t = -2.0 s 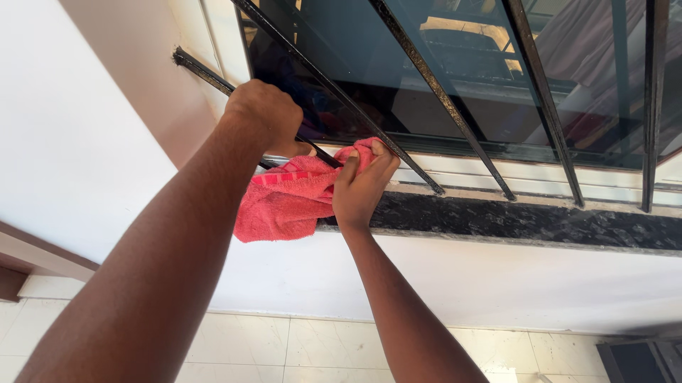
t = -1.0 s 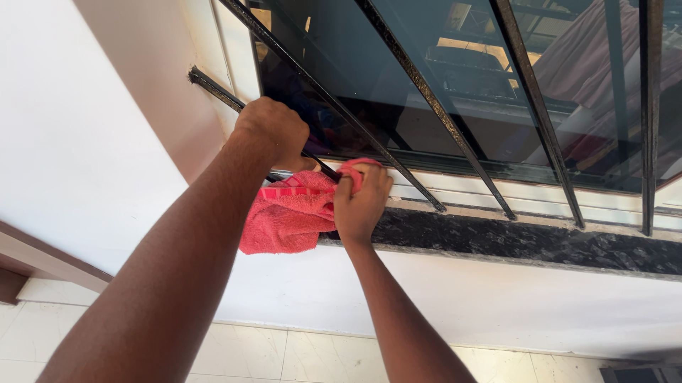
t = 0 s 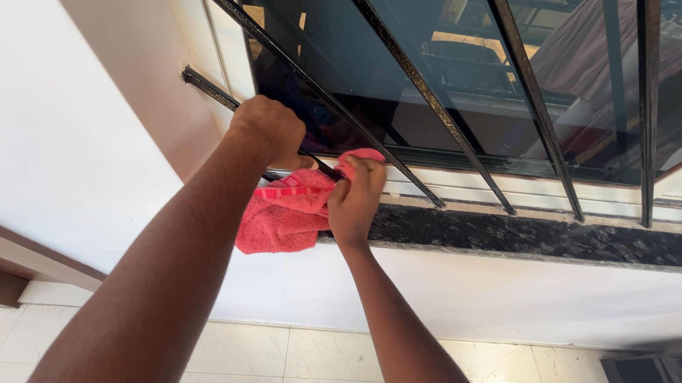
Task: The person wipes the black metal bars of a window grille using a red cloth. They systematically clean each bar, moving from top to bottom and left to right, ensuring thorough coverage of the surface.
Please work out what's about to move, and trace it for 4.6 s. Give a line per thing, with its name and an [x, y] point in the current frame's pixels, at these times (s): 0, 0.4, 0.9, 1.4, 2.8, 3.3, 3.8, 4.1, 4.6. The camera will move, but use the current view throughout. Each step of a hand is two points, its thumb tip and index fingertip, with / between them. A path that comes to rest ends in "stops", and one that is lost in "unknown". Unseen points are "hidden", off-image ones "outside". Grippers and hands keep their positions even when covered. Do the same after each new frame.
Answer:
red cloth: [290, 211] [283, 211] [275, 216] [268, 216] [273, 212] [277, 214] [294, 215] stops
right hand: [346, 179]/[346, 156] [330, 183]/[329, 155] [291, 202]/[288, 183] [278, 205]/[287, 171] [288, 183]/[286, 171] [299, 191]/[291, 176] [320, 171]/[317, 148] [344, 171]/[354, 150] [335, 173]/[346, 147]

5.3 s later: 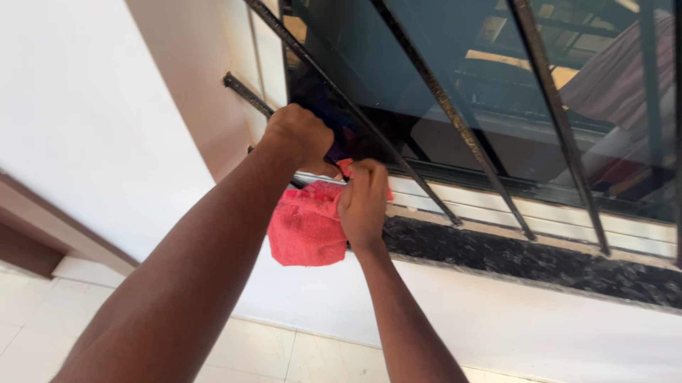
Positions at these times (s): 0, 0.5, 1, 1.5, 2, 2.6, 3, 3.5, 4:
left hand: [337, 183]/[307, 152] [338, 180]/[308, 154] [335, 179]/[314, 154] [340, 181]/[312, 151] [341, 186]/[310, 156] [341, 182]/[313, 154] [319, 176]/[326, 159] [336, 185]/[346, 170] [338, 180]/[336, 174]
right hand: [354, 178]/[351, 166] [362, 177]/[359, 164] [363, 175]/[367, 165] [368, 179]/[374, 166] [366, 181]/[370, 171] [365, 182]/[376, 173] [398, 184]/[410, 180] [368, 177]/[375, 176] [380, 176]/[391, 174]

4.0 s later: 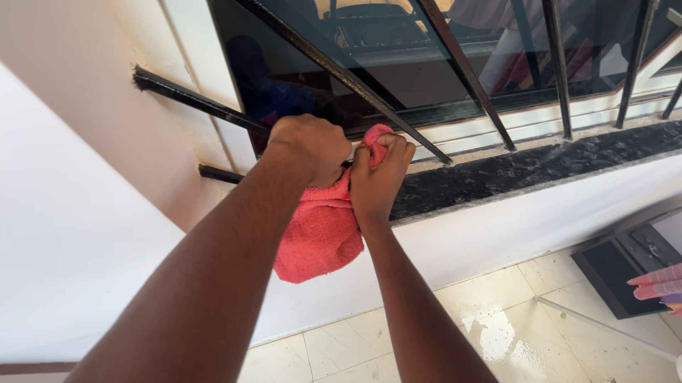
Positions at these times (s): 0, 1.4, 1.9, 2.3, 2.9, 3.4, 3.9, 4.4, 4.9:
left hand: [328, 171]/[320, 165] [319, 166]/[309, 162] [315, 165]/[309, 163] [316, 163]/[312, 163] [317, 168]/[311, 166] [330, 177]/[312, 166] stops
right hand: [364, 149]/[374, 143] [377, 148]/[384, 149] [371, 150]/[378, 151] [379, 149]/[382, 153] [375, 148]/[375, 159] [371, 154]/[384, 149] [368, 150]/[382, 149] [369, 151]/[375, 146] [377, 151]/[381, 150]

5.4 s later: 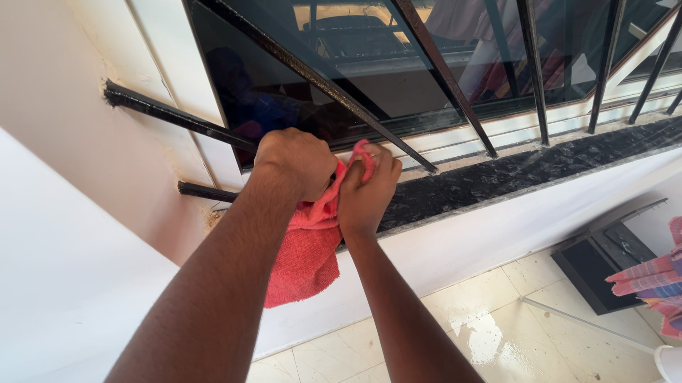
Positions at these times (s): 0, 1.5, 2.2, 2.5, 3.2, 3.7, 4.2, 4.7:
right hand: [358, 159]/[361, 149] [349, 164]/[351, 152] [345, 163]/[344, 154] [362, 161]/[365, 152] [351, 160]/[354, 158] [347, 161]/[348, 158] [350, 163]/[350, 162] [354, 163]/[350, 159]

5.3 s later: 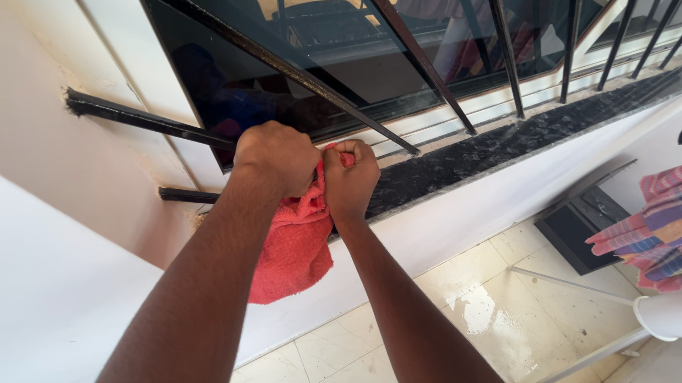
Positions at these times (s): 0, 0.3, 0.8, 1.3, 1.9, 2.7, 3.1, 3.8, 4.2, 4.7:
left hand: [287, 178]/[280, 177] [299, 182]/[284, 177] [305, 183]/[286, 176] [300, 183]/[283, 177] [291, 178]/[277, 179] [293, 181]/[283, 180] [300, 181]/[285, 179] [296, 181]/[287, 178] [304, 182]/[286, 177] [306, 183]/[286, 177]
right hand: [333, 151]/[335, 154] [337, 157]/[338, 156] [341, 162]/[342, 157] [336, 164]/[334, 158] [335, 160]/[341, 159] [341, 159]/[347, 160] [349, 157]/[354, 154] [346, 167]/[353, 156] [358, 166]/[358, 162] [350, 164]/[355, 159]

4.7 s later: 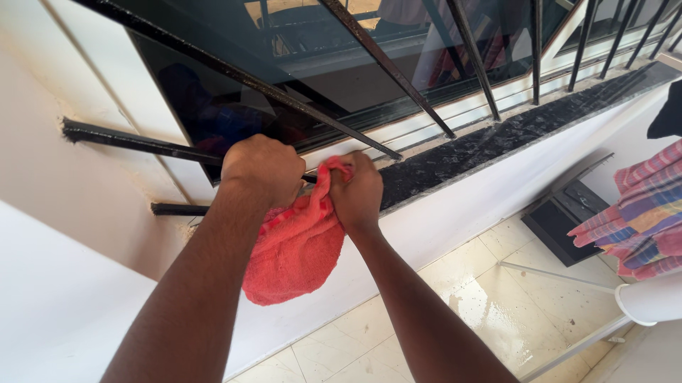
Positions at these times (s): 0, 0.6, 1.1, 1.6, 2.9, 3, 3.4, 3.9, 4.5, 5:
left hand: [295, 189]/[275, 183] [290, 188]/[274, 184] [298, 192]/[270, 189] [333, 206]/[272, 190] [309, 218]/[270, 187] [306, 217]/[270, 187] [306, 215]/[274, 185] stops
right hand: [338, 168]/[343, 163] [328, 173]/[332, 166] [321, 176]/[323, 169] [322, 173]/[326, 165] [321, 170]/[325, 165] [319, 172]/[317, 167] [317, 169]/[322, 169] [318, 176]/[314, 172] [321, 169]/[327, 168] [323, 168]/[324, 163]

